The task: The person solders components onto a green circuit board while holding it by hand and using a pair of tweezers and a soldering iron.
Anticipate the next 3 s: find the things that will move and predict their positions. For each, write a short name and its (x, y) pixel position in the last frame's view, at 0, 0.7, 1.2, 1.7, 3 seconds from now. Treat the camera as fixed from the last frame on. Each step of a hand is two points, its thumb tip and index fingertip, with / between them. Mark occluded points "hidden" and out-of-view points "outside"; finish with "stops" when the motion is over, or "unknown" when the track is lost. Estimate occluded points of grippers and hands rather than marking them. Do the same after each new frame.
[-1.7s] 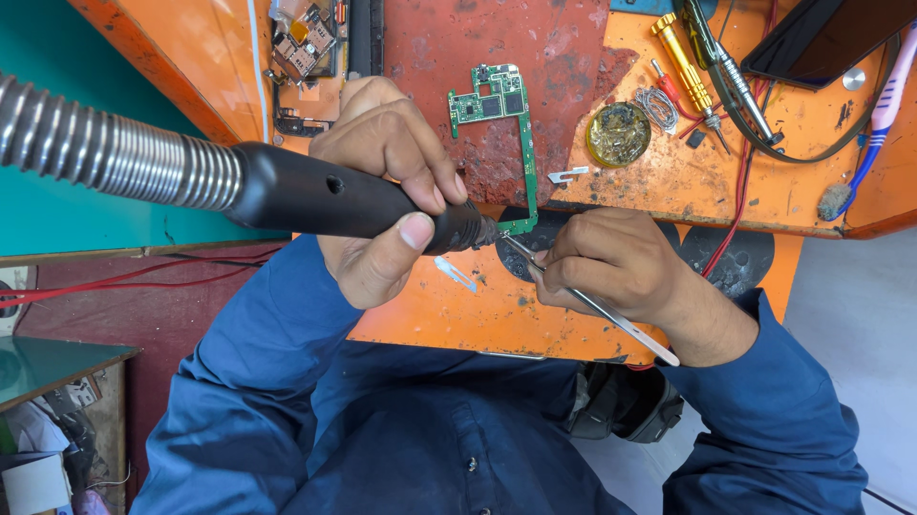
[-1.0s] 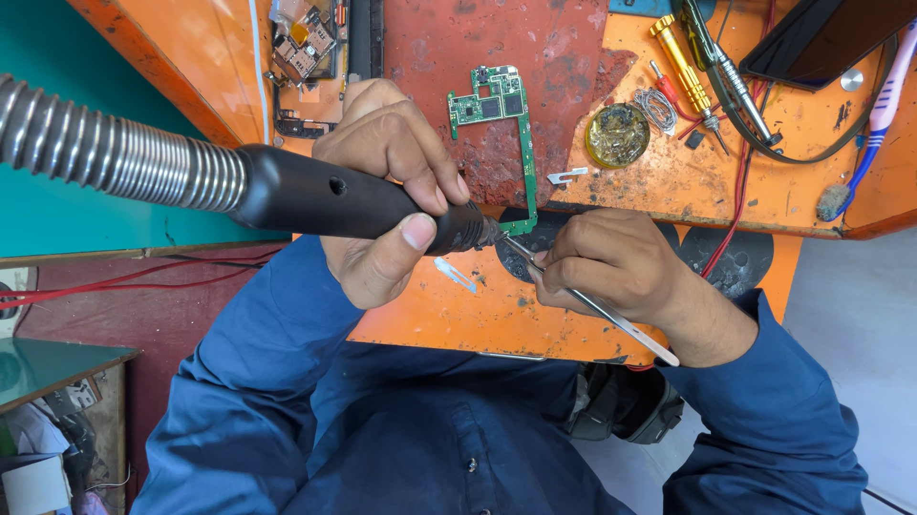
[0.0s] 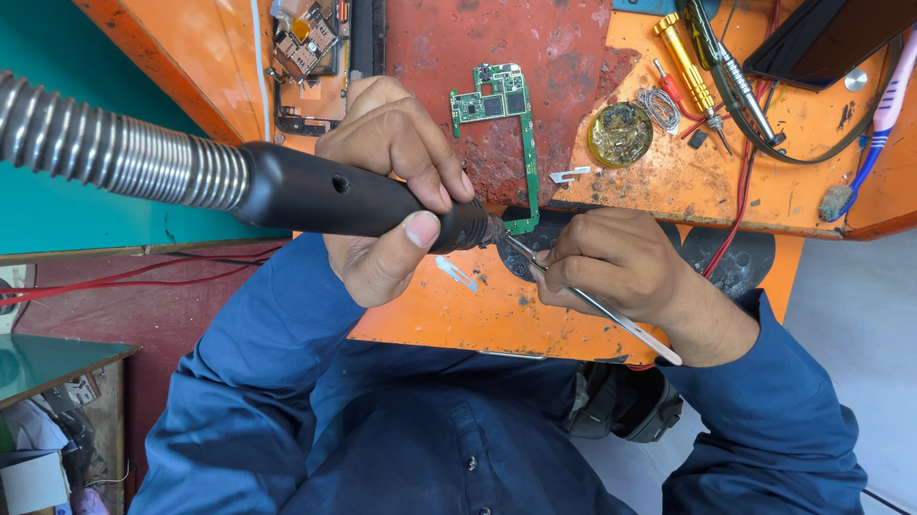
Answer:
black hot air gun with metal hose: (351, 199) (344, 199) (343, 199) (336, 199) (336, 214)
metal tweezers: (593, 300) (592, 300) (592, 300) (573, 310) (676, 260)
tiny silver connector component: (507, 233) (507, 233) (503, 232) (502, 234) (575, 139)
right hand: (533, 267)/(562, 280) (532, 280)/(561, 281) (533, 280)/(562, 281) (537, 287)/(545, 287) (611, 208)/(641, 217)

